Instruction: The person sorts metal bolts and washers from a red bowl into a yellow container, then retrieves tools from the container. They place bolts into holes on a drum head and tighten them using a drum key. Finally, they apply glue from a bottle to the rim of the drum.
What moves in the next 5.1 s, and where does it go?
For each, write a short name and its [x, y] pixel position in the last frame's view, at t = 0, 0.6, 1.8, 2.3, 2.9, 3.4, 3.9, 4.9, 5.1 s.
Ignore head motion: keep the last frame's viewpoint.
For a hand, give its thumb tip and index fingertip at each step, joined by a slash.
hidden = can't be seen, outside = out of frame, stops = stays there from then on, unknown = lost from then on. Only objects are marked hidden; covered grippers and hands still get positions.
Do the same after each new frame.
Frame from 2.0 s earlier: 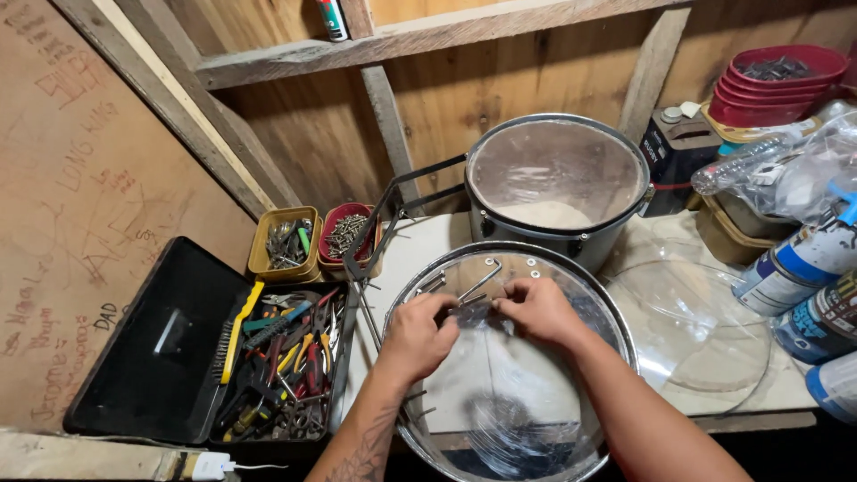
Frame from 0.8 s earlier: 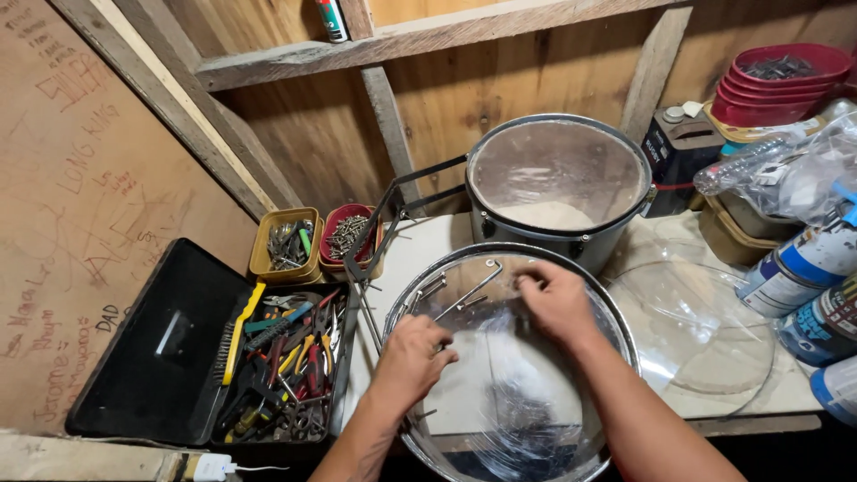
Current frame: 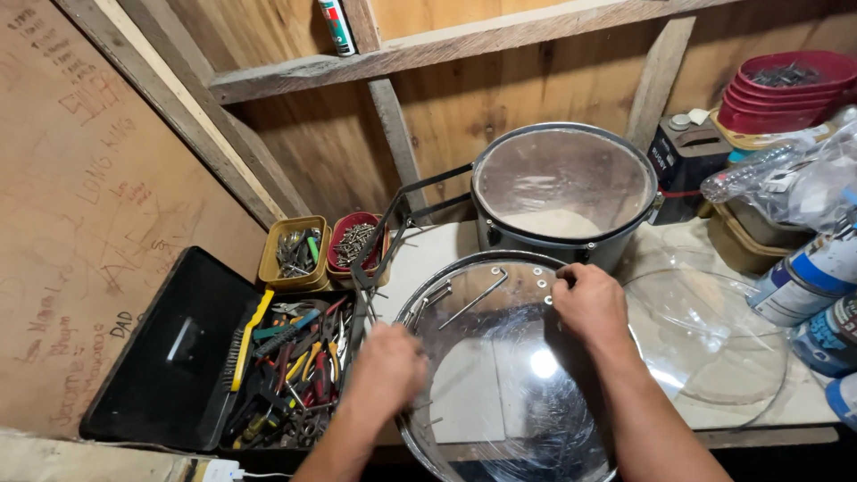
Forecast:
metal bolt: [437, 289] [437, 289] [437, 289] [437, 289] [437, 289] [437, 289] [437, 289] [503, 312] [501, 315]
small metal washer: [542, 284] [542, 284] [542, 284] [542, 284] [542, 284] hidden hidden [517, 305] [515, 308]
small metal washer: [548, 300] [548, 300] [511, 297] hidden hidden hidden hidden hidden hidden
left hand: [422, 362]/[417, 354] [414, 317]/[417, 320] [487, 317]/[489, 311] [504, 320]/[508, 311] [502, 320]/[500, 310] [436, 332]/[436, 321] [426, 311]/[422, 307] [494, 320]/[498, 317] [494, 321]/[498, 318]
right hand: [563, 283]/[557, 275] [564, 298]/[562, 295] [510, 304]/[511, 292] [512, 299]/[505, 292] [499, 309]/[488, 304] [534, 288]/[529, 277] [545, 298]/[540, 287] [514, 310]/[512, 305] [512, 309]/[508, 297]

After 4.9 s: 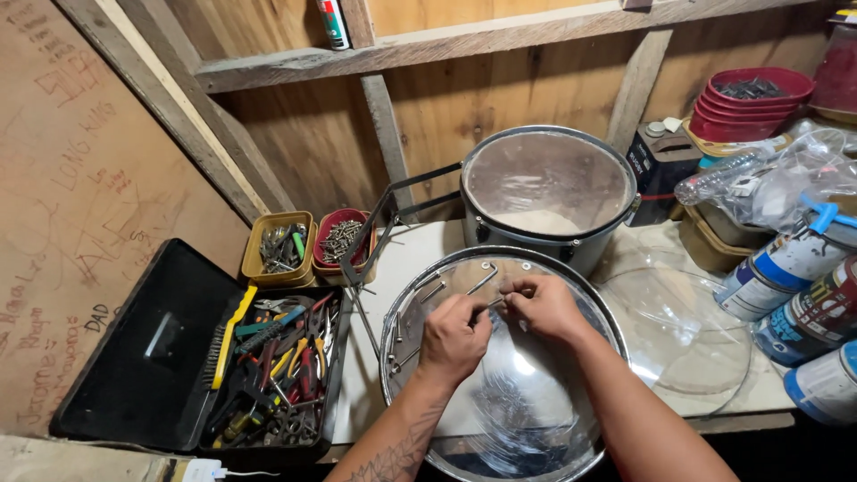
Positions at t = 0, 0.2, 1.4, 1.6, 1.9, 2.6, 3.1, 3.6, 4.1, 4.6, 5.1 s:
long metal hex key: [481, 281] [481, 281] [481, 281] [481, 281] [481, 281] [481, 281] [481, 281] [481, 281] [481, 281] [469, 301] hidden
metal bolt: [427, 281] [427, 281] [427, 281] [427, 281] [448, 284] [499, 291] [506, 296] [505, 296] [494, 299] hidden hidden
metal bolt: [433, 292] [433, 292] [433, 292] [433, 292] [433, 292] [433, 292] [433, 292] [433, 292] [433, 292] [446, 290] [458, 288]
small metal washer: [526, 265] [526, 265] [526, 265] [523, 270] [518, 277] [507, 295] hidden hidden hidden hidden hidden
left hand: [484, 311]/[488, 308] [484, 313]/[488, 310] [488, 313]/[486, 304] [438, 315]/[433, 309] [433, 299]/[431, 300] [493, 297]/[497, 287] [510, 310]/[511, 304] [511, 323]/[508, 309] [492, 309]/[493, 299] [421, 322]/[424, 322] [438, 287]/[438, 288]
right hand: [502, 303]/[499, 299] [499, 303]/[496, 292] [500, 297]/[499, 278] [517, 291]/[515, 266] [518, 295]/[507, 288] [502, 300]/[499, 287] [516, 296]/[511, 287] [508, 289]/[511, 279] [505, 300]/[504, 284] [480, 310]/[475, 294] [485, 282]/[480, 281]

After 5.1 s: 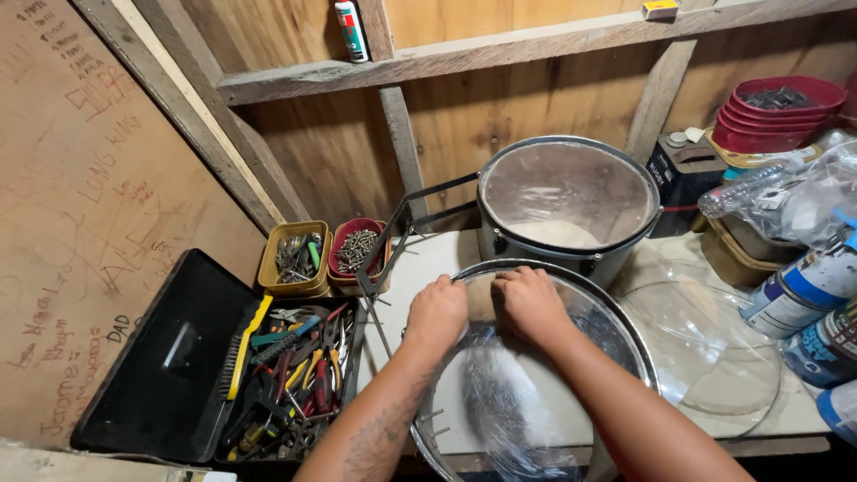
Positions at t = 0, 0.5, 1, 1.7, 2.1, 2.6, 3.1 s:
metal bolt: [481, 299] [493, 300] [491, 307] [472, 319] [479, 351] hidden hidden
small metal washer: [506, 290] [507, 304] [504, 305] [478, 304] hidden hidden hidden
left hand: [456, 298]/[456, 298] [485, 305]/[481, 298] [478, 307]/[477, 295] [465, 316]/[468, 310] [472, 340]/[472, 330] [483, 376]/[488, 369] [446, 360]/[442, 350]
right hand: [503, 292]/[497, 291] [519, 315]/[515, 306] [503, 309]/[508, 301] [465, 303]/[472, 292] [474, 327]/[468, 315] [545, 340]/[532, 327] [780, 383]/[770, 376]

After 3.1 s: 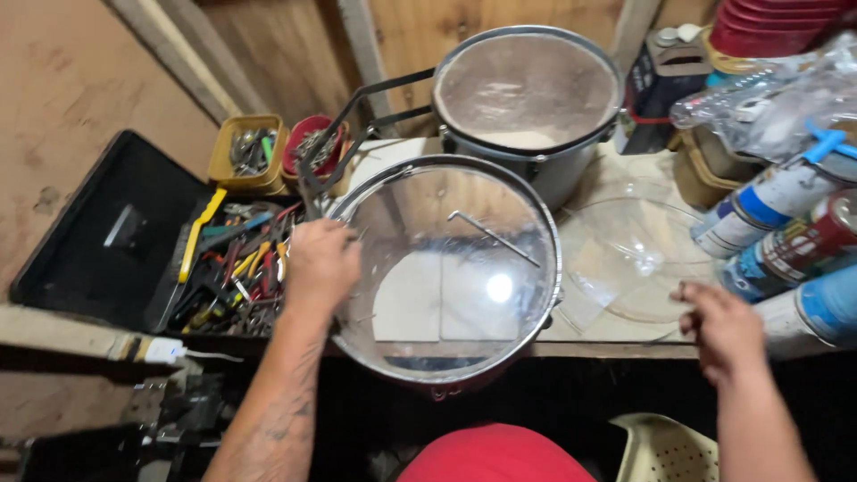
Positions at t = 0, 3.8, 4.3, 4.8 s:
large drum with clear head: [445, 270] [445, 270] [445, 270] [467, 282]
white squeeze bottle with red nozzle: hidden [236, 16] [265, 165] [296, 223]
left hand: [353, 246]/[351, 236] [265, 35]/[246, 30] [312, 183]/[294, 163] [337, 228]/[319, 219]

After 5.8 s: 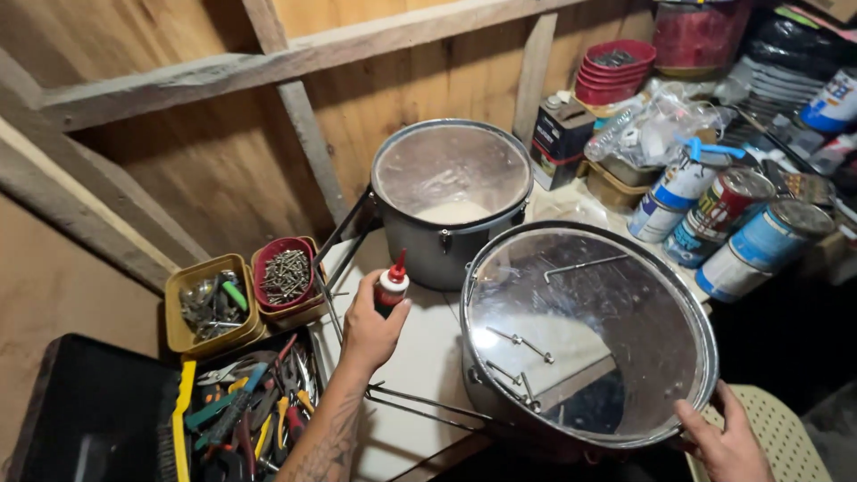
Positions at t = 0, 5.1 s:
white squeeze bottle with red nozzle: [391, 289] [428, 251]
left hand: [405, 302]/[386, 274] [418, 255]/[430, 241]

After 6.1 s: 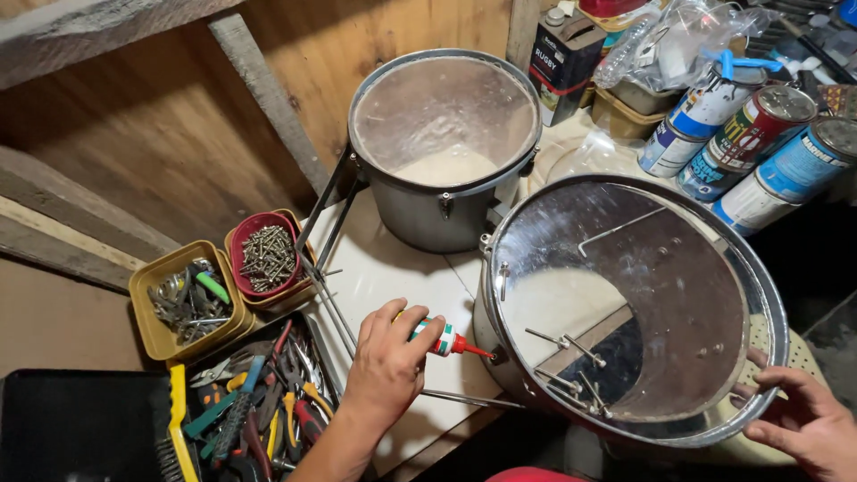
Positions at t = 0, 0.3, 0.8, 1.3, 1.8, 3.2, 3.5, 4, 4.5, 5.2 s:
large drum with clear head: [629, 312] [634, 312] [643, 316] [649, 317] [656, 312] [758, 333] stops
white squeeze bottle with red nozzle: [439, 339] [444, 342] [451, 348] [442, 348] [451, 374] outside outside outside outside [852, 401]
left hand: [404, 349]/[437, 321] [415, 345]/[444, 326] [420, 352]/[448, 332] [414, 364]/[440, 331] [447, 391]/[443, 357] outside outside/[643, 479] outside/[651, 480] outside [685, 450]/[680, 443]
right hand: [750, 433]/[759, 380] [747, 432]/[754, 381] [747, 432]/[753, 381] [747, 429]/[751, 377] [720, 407]/[730, 345] [804, 422]/[777, 359] [812, 425]/[787, 368] [811, 429]/[783, 371] [785, 475]/[746, 436] [833, 420]/[831, 376]

